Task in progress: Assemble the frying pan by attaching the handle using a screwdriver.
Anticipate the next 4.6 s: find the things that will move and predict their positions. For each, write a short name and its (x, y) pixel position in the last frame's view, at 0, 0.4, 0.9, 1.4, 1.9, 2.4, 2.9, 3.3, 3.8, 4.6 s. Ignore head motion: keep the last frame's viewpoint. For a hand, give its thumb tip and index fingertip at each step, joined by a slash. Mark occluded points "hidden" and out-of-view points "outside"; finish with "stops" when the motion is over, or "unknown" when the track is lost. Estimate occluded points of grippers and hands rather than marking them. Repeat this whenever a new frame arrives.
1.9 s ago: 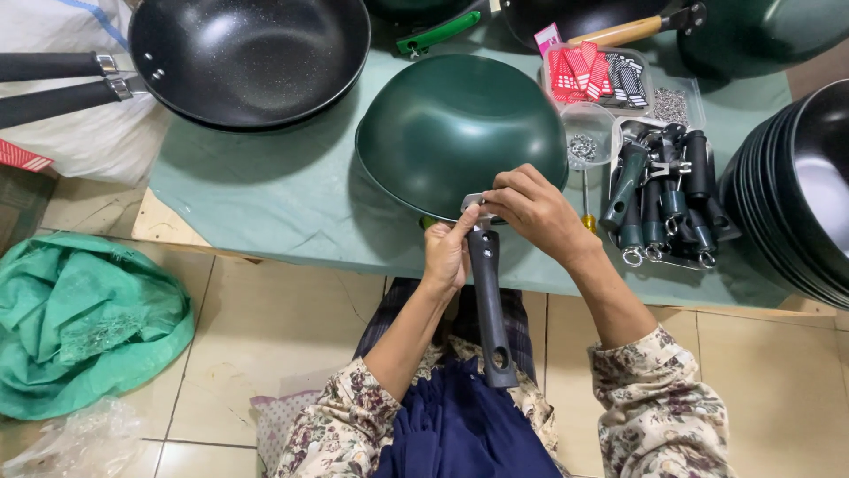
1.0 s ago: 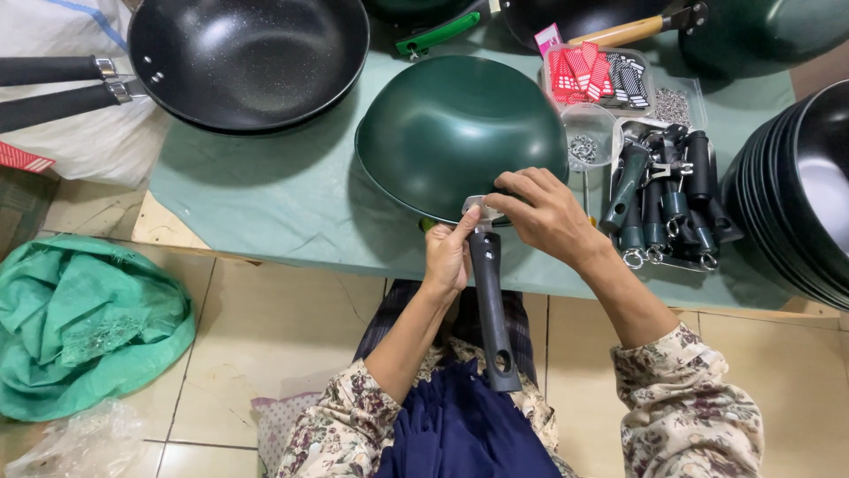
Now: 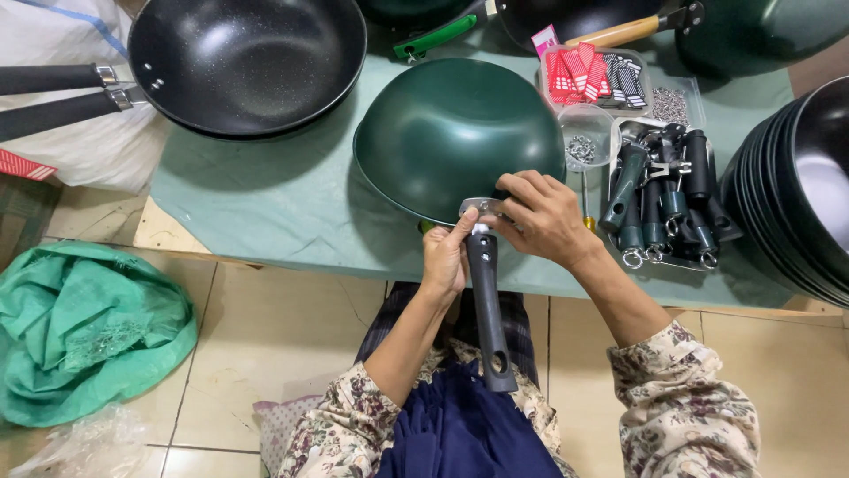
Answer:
black pan handle with metal bracket: (487, 303) (484, 301) (482, 301) (483, 302) (483, 303) (454, 291) (452, 288) (452, 287) (453, 305) (453, 305)
left hand: (473, 216)/(477, 217) (470, 214)/(473, 218) (470, 214)/(473, 217) (471, 216)/(473, 217) (471, 214)/(474, 217) (452, 215)/(450, 218) (447, 231)/(416, 217) (455, 232)/(446, 202) (566, 147)/(571, 145) (555, 123)/(548, 122)
right hand: (489, 207)/(496, 206) (532, 213)/(499, 215) (527, 217)/(487, 213) (501, 201)/(484, 196) (478, 203)/(485, 206) (461, 210)/(465, 210) (457, 216)/(462, 215) (472, 218)/(470, 214) (605, 156)/(606, 156) (567, 148)/(567, 152)

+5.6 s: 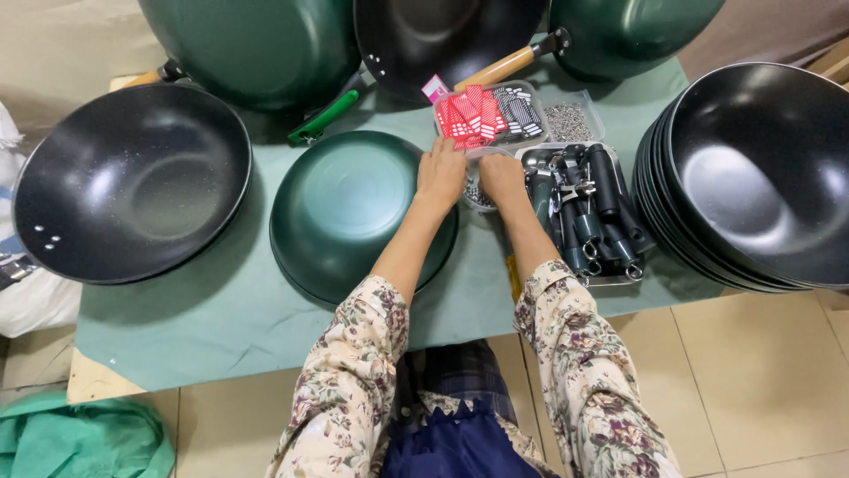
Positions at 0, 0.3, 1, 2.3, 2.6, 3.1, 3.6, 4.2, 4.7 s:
left hand: (463, 170)/(461, 166) (466, 184)/(465, 180) (430, 283)/(433, 278) (361, 317)/(362, 313) (372, 314)/(357, 311) (380, 295)/(346, 280) (378, 283)/(358, 267) (371, 280)/(349, 262) (370, 280)/(347, 263)
right hand: (486, 169)/(489, 172) (487, 165)/(489, 166) (440, 275)/(433, 268) (426, 307)/(426, 314) (430, 310)/(428, 316) (424, 299)/(424, 307) (383, 284)/(384, 275) (382, 277)/(383, 265) (382, 276)/(383, 262)

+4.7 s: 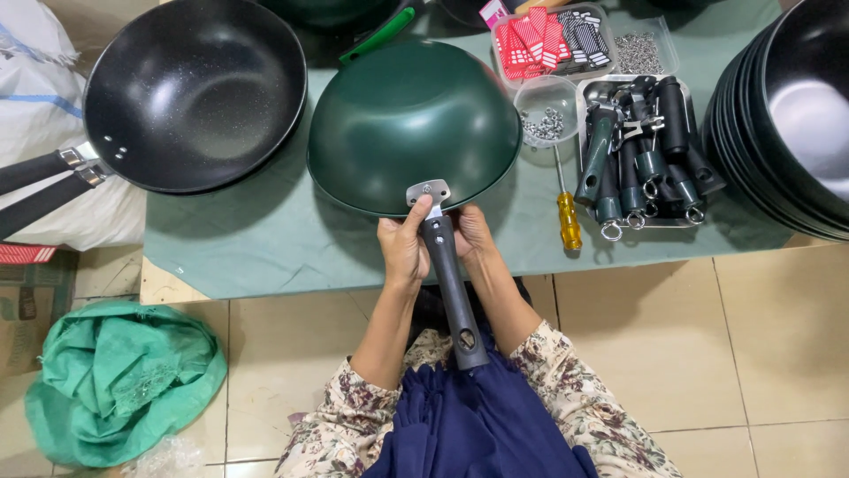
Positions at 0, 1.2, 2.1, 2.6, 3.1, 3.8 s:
left hand: (428, 194)/(405, 178) (429, 199)/(406, 183) (425, 208)/(416, 197) (420, 211)/(409, 200) (415, 204)/(404, 195) (413, 203)/(408, 195)
right hand: (435, 196)/(435, 183) (439, 201)/(439, 182) (437, 198)/(438, 180) (434, 196)/(438, 181) (429, 183)/(434, 165) (435, 191)/(439, 176)

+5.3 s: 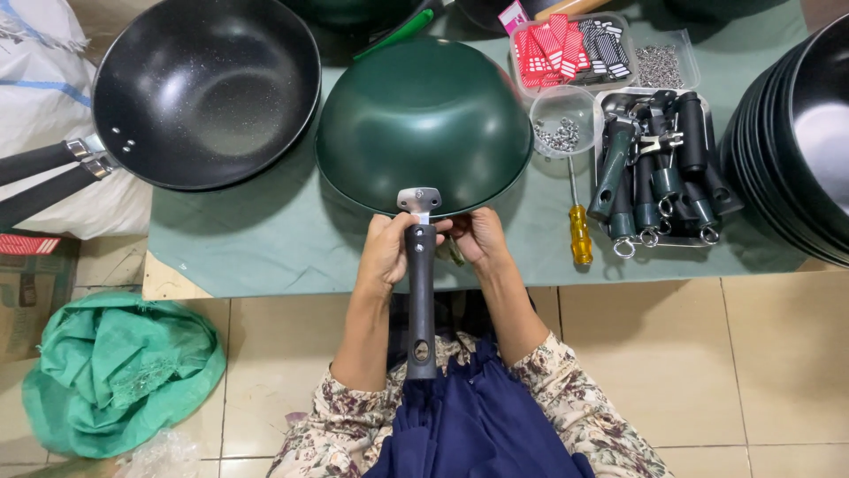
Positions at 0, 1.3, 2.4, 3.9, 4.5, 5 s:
black pan handle with metal bracket: (421, 289) (431, 288) (421, 296) (420, 294) (444, 288) (450, 287)
left hand: (426, 220)/(425, 208) (433, 217)/(424, 197) (429, 227)/(416, 210) (429, 209)/(413, 198) (444, 216)/(433, 203) (449, 214)/(437, 201)
right hand: (449, 201)/(453, 199) (443, 202)/(437, 195) (445, 208)/(439, 206) (451, 219)/(455, 228) (529, 233)/(510, 221) (515, 228)/(517, 227)

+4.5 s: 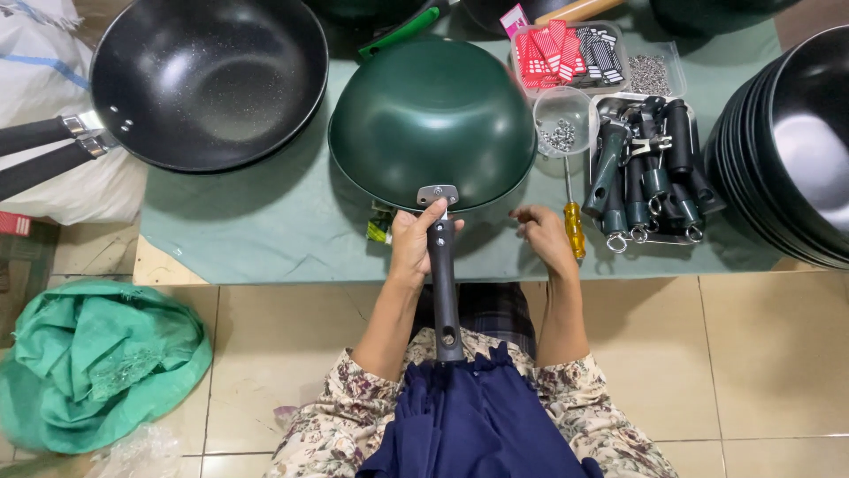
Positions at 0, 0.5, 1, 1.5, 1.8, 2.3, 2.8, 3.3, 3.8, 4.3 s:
right hand: (528, 227)/(509, 216) (514, 221)/(516, 221) (490, 212)/(488, 192) (452, 201)/(452, 190) (450, 202)/(453, 192) (451, 203)/(456, 191) (453, 199)/(454, 193) (458, 196)/(459, 193) (456, 199)/(453, 194) (449, 196)/(458, 193)

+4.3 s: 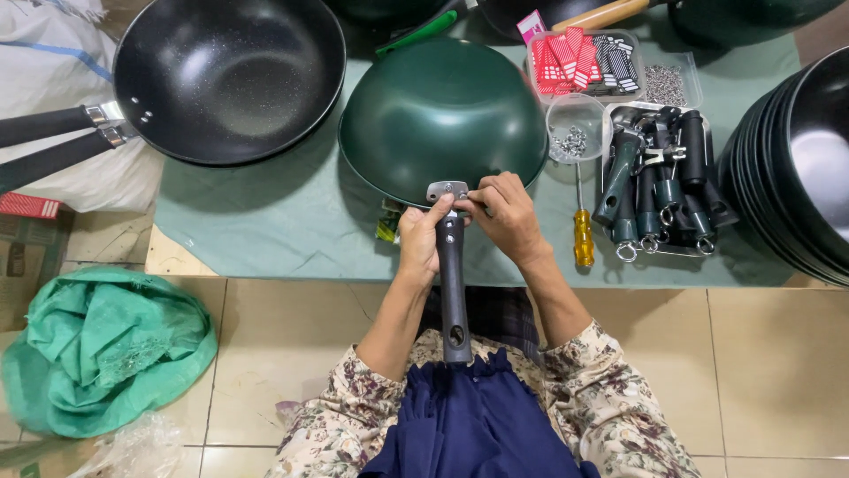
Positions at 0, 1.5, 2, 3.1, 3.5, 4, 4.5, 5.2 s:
dark green wok pan: (443, 122) (441, 123) (442, 124) (438, 121) (442, 127) (442, 144) stops
black pan handle with metal bracket: (452, 278) (449, 279) (449, 280) (439, 274) (448, 279) (455, 290) (480, 304) hidden
left hand: (454, 198)/(448, 190) (449, 202)/(443, 197) (449, 202)/(443, 197) (440, 197)/(430, 190) (446, 202)/(432, 194) (447, 227)/(424, 217) (528, 180)/(536, 165) (544, 115)/(540, 114)
right hand: (461, 196)/(470, 193) (494, 209)/(468, 196) (496, 208)/(469, 208) (433, 242)/(433, 228) (459, 225)/(455, 228) (521, 232)/(511, 224) (594, 152)/(580, 149) (559, 133)/(561, 135)

